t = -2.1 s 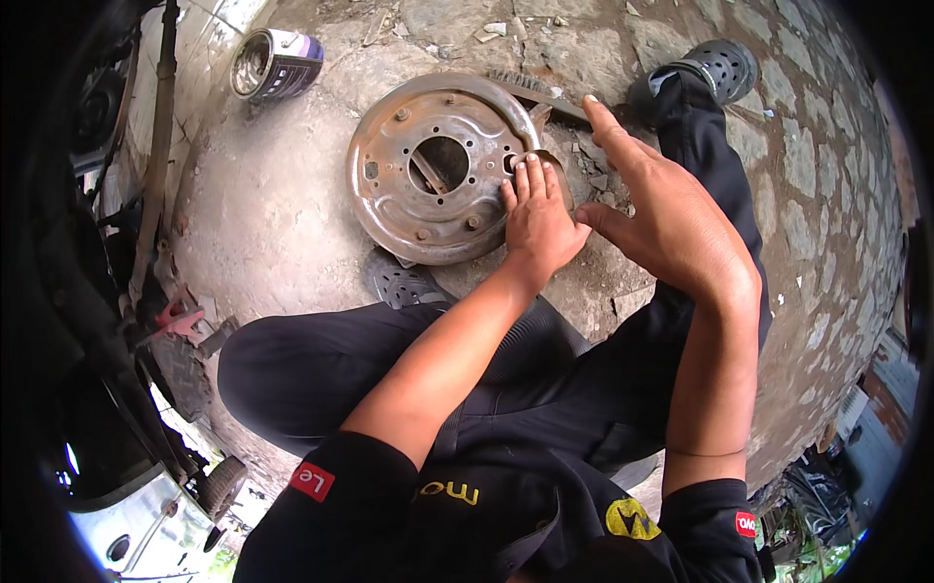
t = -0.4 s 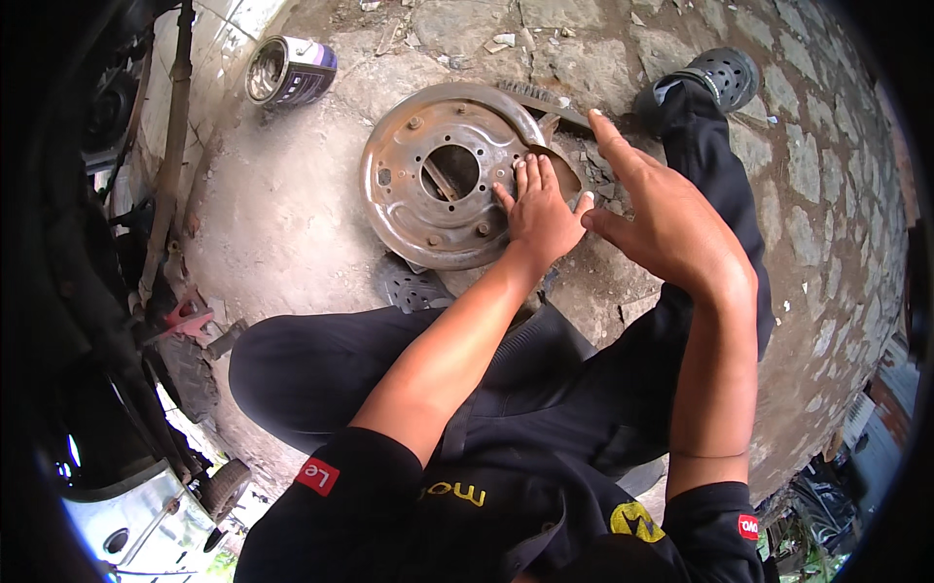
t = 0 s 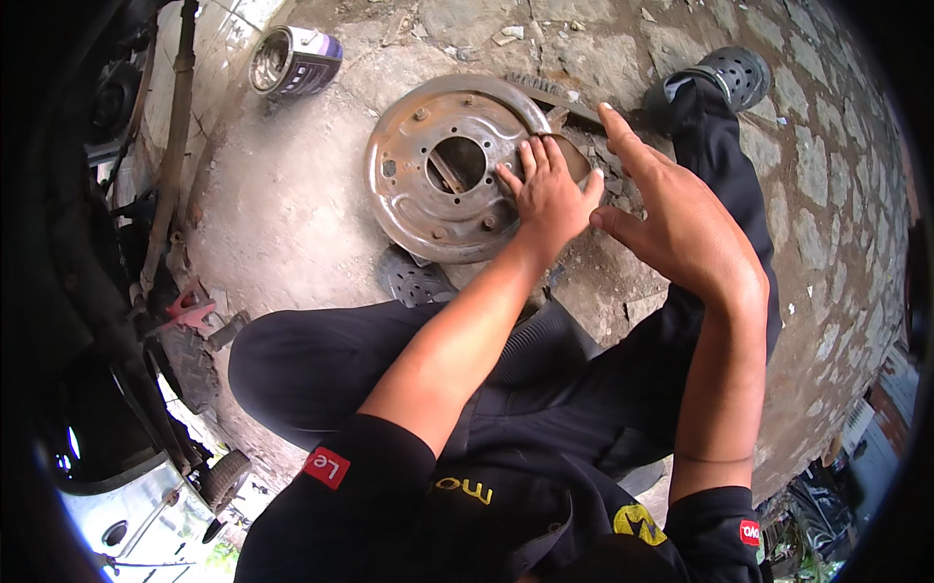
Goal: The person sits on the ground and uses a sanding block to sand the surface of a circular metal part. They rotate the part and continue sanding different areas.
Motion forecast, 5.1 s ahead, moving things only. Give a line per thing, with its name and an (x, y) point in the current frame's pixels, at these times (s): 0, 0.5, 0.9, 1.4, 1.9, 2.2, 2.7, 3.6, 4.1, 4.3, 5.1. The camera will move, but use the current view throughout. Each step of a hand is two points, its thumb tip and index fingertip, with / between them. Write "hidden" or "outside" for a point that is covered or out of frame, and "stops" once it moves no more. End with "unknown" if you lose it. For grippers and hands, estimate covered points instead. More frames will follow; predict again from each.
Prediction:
brown sandpaper pad: (565, 160) (566, 168) (564, 164) (562, 169) (555, 185) (552, 186) (558, 178) (535, 138) (581, 157) (605, 128) (550, 205)
left hand: (597, 183)/(543, 144) (597, 192)/(544, 151) (600, 189)/(544, 147) (593, 196)/(541, 149) (585, 230)/(546, 171) (578, 230)/(544, 170) (579, 228)/(546, 170) (526, 155)/(516, 132) (558, 160)/(525, 88) (450, 143)/(396, 129) (397, 176)/(381, 189)
right hand: (612, 217)/(615, 110) (615, 219)/(617, 111) (611, 217)/(615, 106) (611, 219)/(614, 112) (607, 212)/(610, 103) (614, 209)/(614, 111) (611, 214)/(614, 106) (597, 172)/(597, 64) (617, 177)/(631, 148) (624, 137)/(610, 112) (581, 203)/(539, 178)

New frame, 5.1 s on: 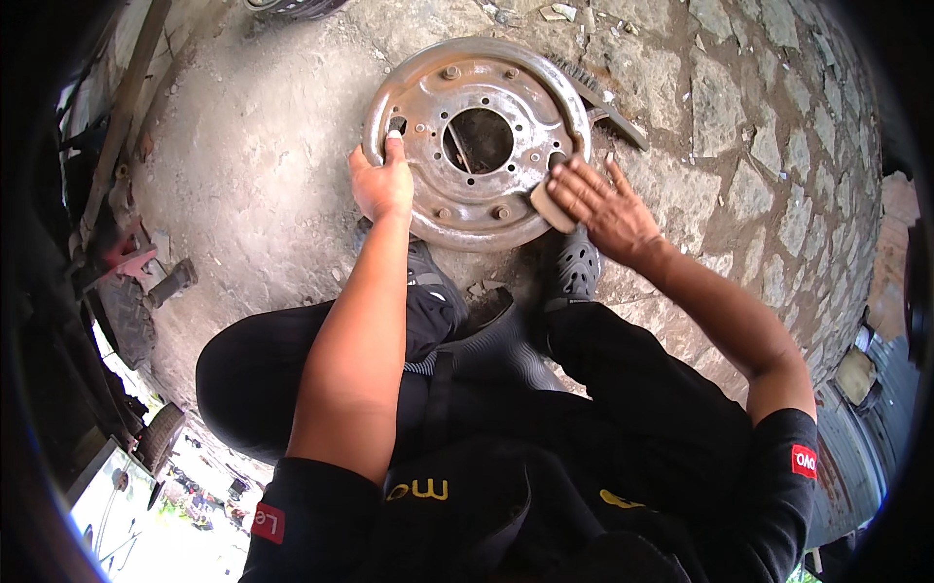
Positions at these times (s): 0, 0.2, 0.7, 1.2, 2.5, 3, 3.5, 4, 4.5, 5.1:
round rusty metal brake backing plate: (477, 143) (479, 142) (479, 141) (482, 144) (460, 125) (462, 126) stops
brown sandpaper pad: (559, 201) (557, 196) (568, 171) (619, 160) (556, 110) (570, 109) (558, 90) (555, 87) (563, 132) (569, 129)
left hand: (395, 133)/(370, 143) (395, 135)/(364, 146) (396, 135)/(362, 146) (395, 131)/(379, 139) (485, 198)/(415, 118) (493, 192)/(419, 112) (498, 192)/(422, 110) (508, 192)/(428, 105) (509, 189)/(429, 105) (511, 187)/(436, 105)
right hand: (590, 207)/(555, 172) (584, 206)/(554, 169) (593, 189)/(563, 149) (613, 162)/(606, 145) (579, 134)/(544, 102) (590, 163)/(554, 125) (585, 117)/(544, 90) (571, 118)/(543, 87) (585, 154)/(553, 128) (586, 147)/(548, 126)

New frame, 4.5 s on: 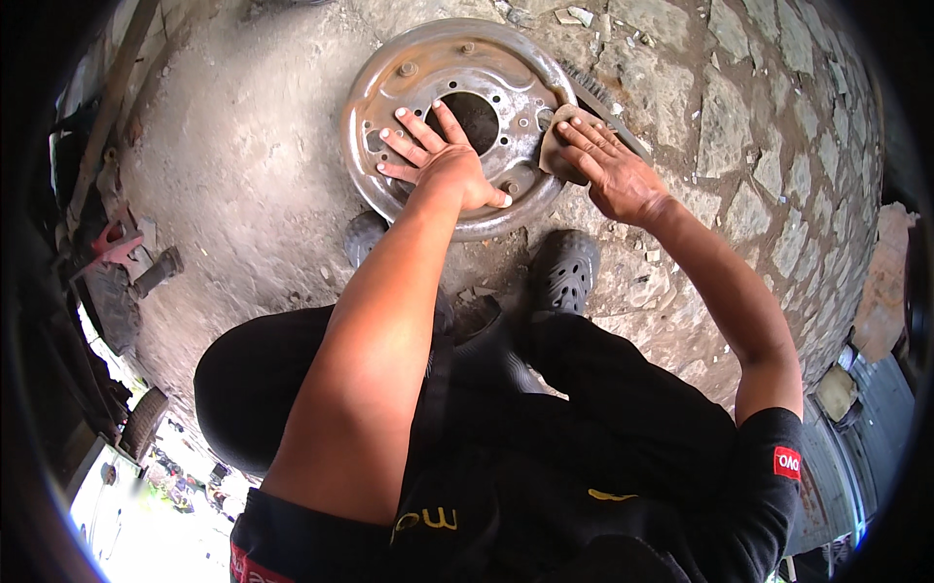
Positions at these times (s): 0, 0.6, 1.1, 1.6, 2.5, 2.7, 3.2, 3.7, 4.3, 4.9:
brown sandpaper pad: (568, 143) (574, 140) (570, 118) (569, 142) (573, 124) (570, 150) (563, 149) (555, 156) (576, 143) (573, 152)
right hand: (588, 167)/(558, 139) (590, 159)/(552, 135) (571, 181)/(556, 118) (546, 185)/(553, 128) (554, 160)/(559, 105) (551, 174)/(554, 122) (541, 205)/(550, 131) (540, 221)/(541, 145) (574, 192)/(549, 145) (572, 209)/(544, 158)

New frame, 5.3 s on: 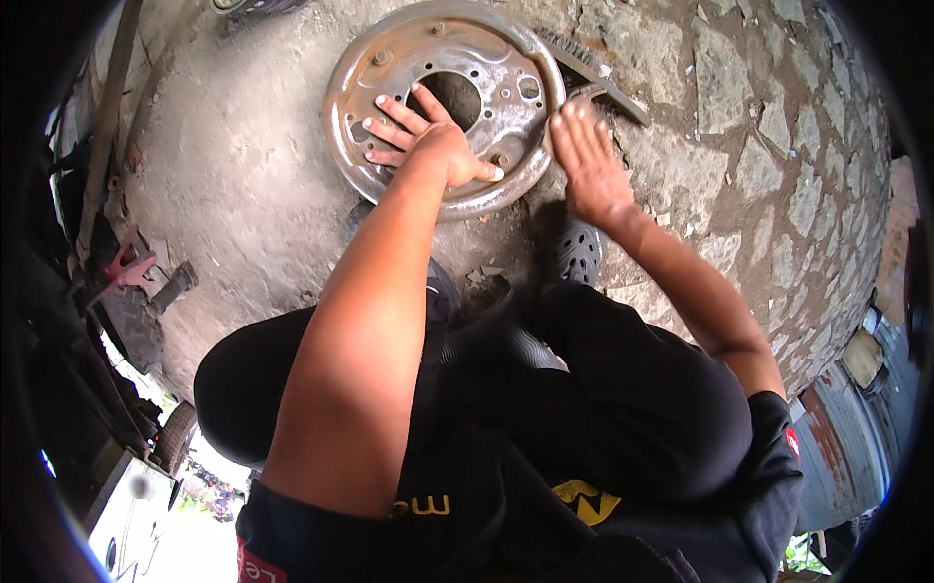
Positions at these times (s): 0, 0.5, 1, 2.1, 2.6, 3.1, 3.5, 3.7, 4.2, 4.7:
brown sandpaper pad: (571, 128) (539, 175) (554, 145) (536, 190) (557, 149) (556, 170) (567, 140) (546, 163) (537, 162) (564, 131)
left hand: (497, 173)/(409, 89) (501, 173)/(413, 88) (500, 174)/(412, 88) (498, 172)/(410, 88) (499, 173)/(413, 88) (499, 152)/(409, 91) (500, 133)/(409, 89) stops
right hand: (581, 180)/(547, 129) (556, 206)/(516, 170) (568, 184)/(541, 133) (557, 214)/(525, 173) (563, 195)/(535, 147) (576, 199)/(542, 161) (577, 182)/(554, 128) (570, 191)/(542, 140) (558, 203)/(521, 160) (576, 181)/(541, 132)

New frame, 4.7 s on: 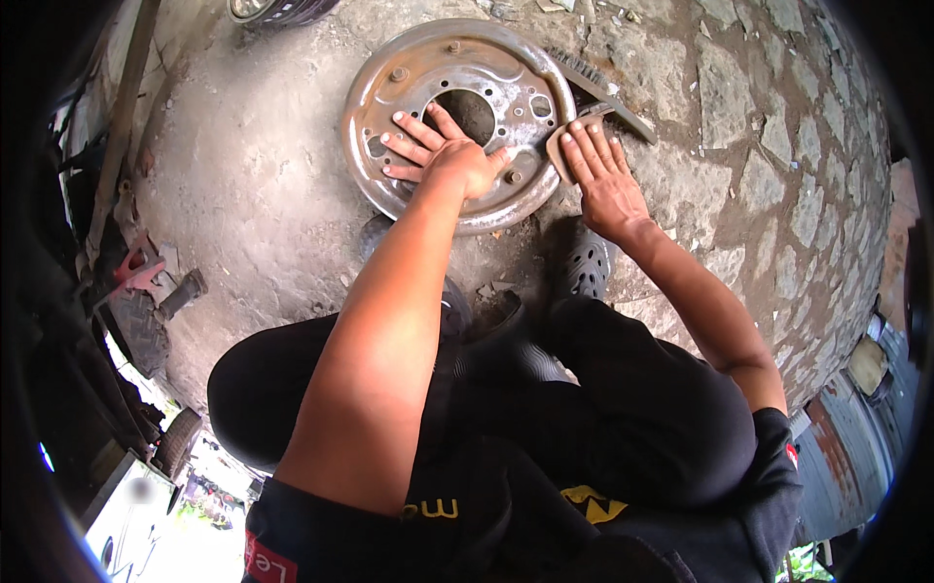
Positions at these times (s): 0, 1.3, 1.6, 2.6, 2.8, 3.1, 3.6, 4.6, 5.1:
brown sandpaper pad: (574, 149) (564, 149) (563, 149) (541, 180) (547, 176) (560, 159) (539, 186) (548, 179) (575, 135)
right hand: (584, 198)/(551, 150) (574, 195)/(545, 153) (580, 195)/(547, 151) (564, 217)/(532, 175) (569, 213)/(540, 169) (570, 210)/(541, 165) (562, 225)/(533, 184) (562, 230)/(531, 190) (581, 184)/(549, 144)

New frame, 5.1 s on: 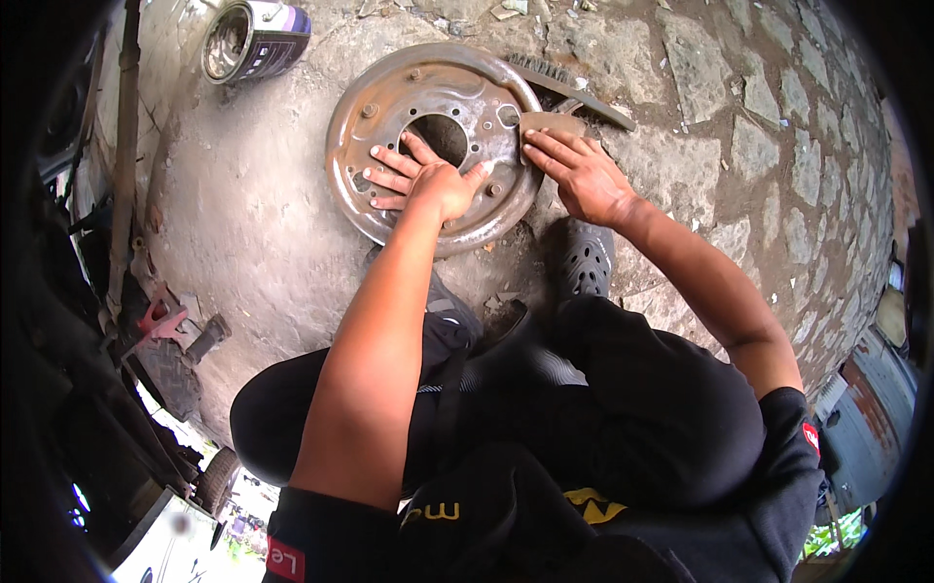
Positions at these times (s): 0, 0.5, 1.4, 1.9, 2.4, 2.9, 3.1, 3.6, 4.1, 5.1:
round rusty metal brake backing plate: (433, 146) (436, 146) (427, 158) (456, 149) stops
brown sandpaper pad: (550, 136) (577, 159) (563, 217) (593, 161) (561, 157) (540, 87) (557, 132) (550, 117) (563, 119) (559, 120)
left hand: (492, 168)/(398, 138) (372, 111)/(330, 103) (333, 148)/(334, 155) (388, 180)/(345, 175) unknown
right hand: (566, 183)/(526, 149) (602, 147)/(579, 125) (542, 173)/(537, 188) (592, 121)/(587, 123) (567, 184)/(555, 155) (523, 116)/(532, 71) (543, 165)/(547, 116) (541, 150)/(540, 98) (549, 154)/(551, 98) (541, 153)/(549, 98)

